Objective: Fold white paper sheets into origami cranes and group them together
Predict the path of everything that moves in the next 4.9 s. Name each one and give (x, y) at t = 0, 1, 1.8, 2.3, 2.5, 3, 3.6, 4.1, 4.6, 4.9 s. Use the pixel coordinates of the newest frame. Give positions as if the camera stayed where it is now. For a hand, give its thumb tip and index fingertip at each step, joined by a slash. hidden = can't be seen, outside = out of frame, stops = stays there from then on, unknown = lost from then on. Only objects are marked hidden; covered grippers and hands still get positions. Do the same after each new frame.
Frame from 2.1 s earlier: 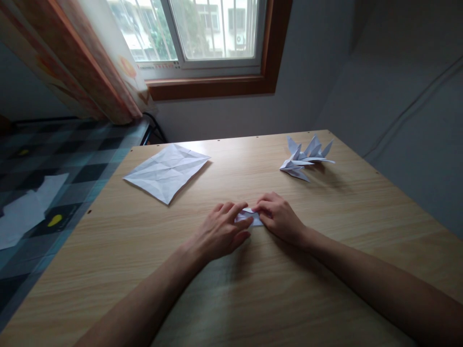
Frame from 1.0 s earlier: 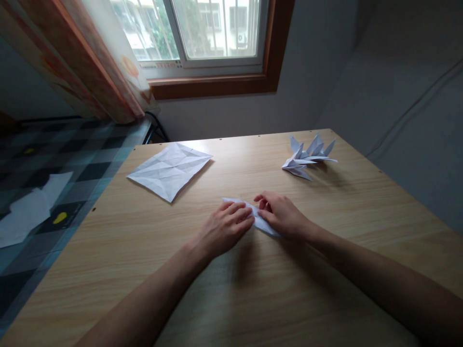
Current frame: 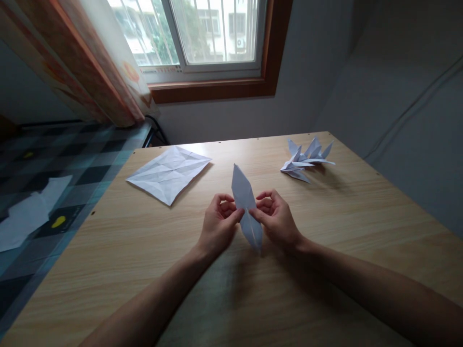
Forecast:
white origami paper crane: (247, 209) (242, 205) (239, 203) (239, 206) (243, 214) (248, 222) (251, 217) stops
left hand: (246, 210)/(233, 203) (245, 213)/(246, 220) (246, 209)/(249, 213) (249, 212)/(250, 212) (248, 212)/(248, 213) (243, 208)/(237, 216) (244, 217)/(248, 210) (248, 216)/(245, 213) (247, 214)/(233, 217) (248, 214)/(236, 209)
right hand: (249, 210)/(257, 201) (255, 219)/(249, 218) (251, 219)/(249, 204) (254, 210)/(251, 209) (249, 211)/(252, 206) (248, 209)/(252, 211) (257, 207)/(255, 205) (254, 214)/(253, 211) (250, 213)/(258, 204) (251, 213)/(259, 203)

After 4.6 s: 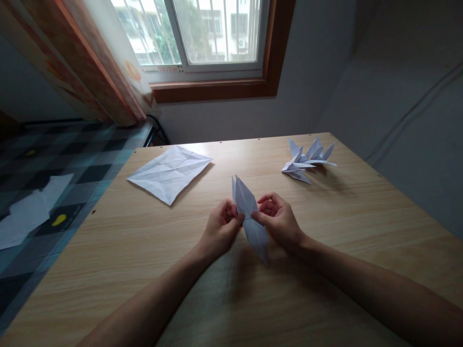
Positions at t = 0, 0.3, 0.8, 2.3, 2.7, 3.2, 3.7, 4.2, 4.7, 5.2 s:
white origami paper crane: (250, 217) (250, 216) (249, 219) (253, 219) (242, 220) (240, 224) (237, 228) (243, 231) (245, 227) (250, 207)
left hand: (248, 215)/(234, 218) (249, 215)/(237, 209) (247, 215)/(237, 221) (251, 219)/(249, 225) (241, 207)/(241, 211) (240, 208)/(231, 193) (240, 210)/(229, 192) (240, 212)/(243, 200) (239, 216)/(242, 208) (248, 225)/(241, 217)
right hand: (252, 214)/(259, 205) (252, 214)/(260, 204) (250, 215)/(256, 216) (249, 223)/(260, 229) (254, 235)/(252, 221) (256, 220)/(250, 210) (250, 230)/(238, 215) (254, 221)/(251, 219) (249, 228)/(246, 225) (250, 220)/(259, 221)

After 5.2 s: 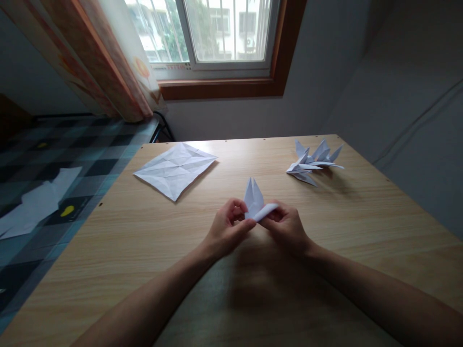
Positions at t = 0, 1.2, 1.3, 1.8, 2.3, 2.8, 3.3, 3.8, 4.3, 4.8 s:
white origami paper crane: (255, 205) (255, 204) (256, 201) (250, 201) (253, 201) (256, 204) (252, 216) (255, 225) (253, 224) (251, 219)
left hand: (253, 223)/(246, 214) (250, 213)/(244, 199) (251, 213)/(242, 203) (261, 223)/(255, 215) (253, 217)/(250, 212) (251, 215)/(240, 212) (254, 213)/(250, 217) (257, 215)/(255, 222) (255, 215)/(253, 223) (265, 230)/(256, 223)
right hand: (255, 218)/(263, 220) (254, 217)/(259, 214) (256, 215)/(262, 209) (251, 230)/(257, 218) (254, 223)/(261, 209) (256, 218)/(256, 209) (253, 227)/(257, 212) (263, 220)/(263, 206) (262, 220)/(261, 212) (263, 220)/(266, 220)

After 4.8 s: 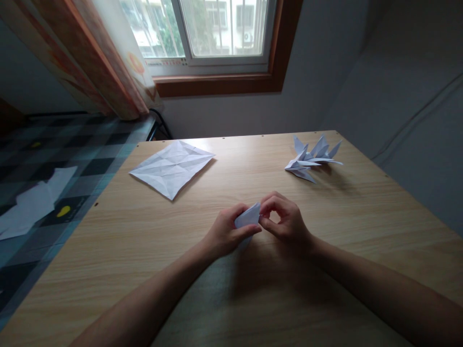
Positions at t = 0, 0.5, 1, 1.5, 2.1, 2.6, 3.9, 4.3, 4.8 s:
white origami paper crane: (248, 218) (248, 218) (249, 218) (247, 216) (245, 217) (249, 217) (254, 223) (253, 223) (258, 219)
left hand: (262, 228)/(254, 221) (260, 229)/(252, 221) (259, 228)/(253, 223) (259, 225)/(252, 222) (253, 214)/(253, 218) (253, 212)/(249, 216) (257, 233)/(249, 241) (256, 226)/(243, 243) (254, 213)/(250, 224)
right hand: (260, 218)/(263, 218) (261, 215)/(257, 215) (261, 215)/(258, 214) (261, 214)/(259, 217) (256, 217)/(258, 214) (257, 209)/(261, 213) (257, 231)/(261, 231) (255, 231)/(260, 232) (260, 209)/(268, 216)

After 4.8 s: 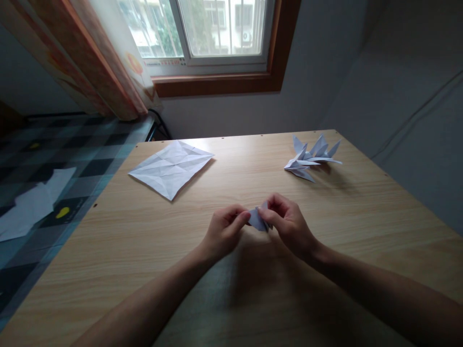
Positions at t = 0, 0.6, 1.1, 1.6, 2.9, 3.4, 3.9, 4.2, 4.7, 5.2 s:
white origami paper crane: (257, 219) (254, 190) (252, 187) (251, 185) (290, 161) stops
creased white paper sheet: (172, 168) (172, 168) (172, 168) (172, 168) (169, 164) (217, 198) (256, 236) stops
left hand: (253, 213)/(249, 225) (229, 193)/(228, 200) (225, 189)/(222, 197) (222, 186)/(219, 195) (193, 183)/(180, 168) (251, 225)/(245, 214) (258, 250)/(252, 207) (238, 236)/(231, 197) (233, 275)/(245, 212) (216, 307)/(238, 237)
right hand: (258, 209)/(267, 216) (284, 177)/(291, 180) (278, 179)/(286, 179) (280, 179)/(287, 179) (301, 173)/(311, 171) (293, 183)/(299, 177) (255, 238)/(250, 198) (269, 235)/(262, 200) (306, 229)/(287, 206) (296, 223)/(284, 222)

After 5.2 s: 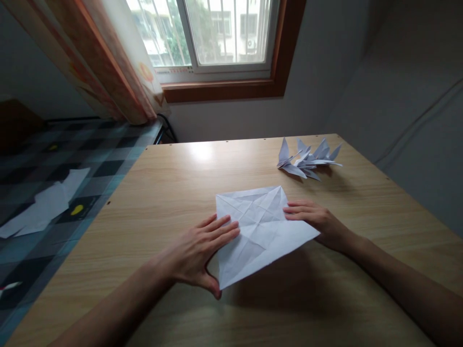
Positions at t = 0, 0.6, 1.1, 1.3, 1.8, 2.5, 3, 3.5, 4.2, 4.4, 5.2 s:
creased white paper sheet: (257, 229) (257, 210) (253, 210) (254, 210) (255, 214) (246, 210) (235, 201) (234, 200) (233, 202) (233, 198) (247, 204)
left hand: (220, 296)/(241, 233) (240, 222)/(227, 188) (254, 227)/(250, 200) (250, 227)/(243, 199) (232, 229)/(230, 199) (255, 236)/(245, 237) (242, 218)/(244, 211) (243, 221)/(252, 211) (246, 223)/(242, 222) (240, 213)/(238, 217) (240, 203)/(232, 190)
right hand: (296, 222)/(285, 220) (286, 208)/(297, 181) (255, 230)/(248, 198) (267, 231)/(259, 198) (286, 230)/(277, 211) (268, 235)/(268, 242) (269, 212)/(263, 202) (266, 221)/(256, 216) (278, 220)/(274, 222) (278, 224)/(269, 222) (273, 231)/(258, 223)

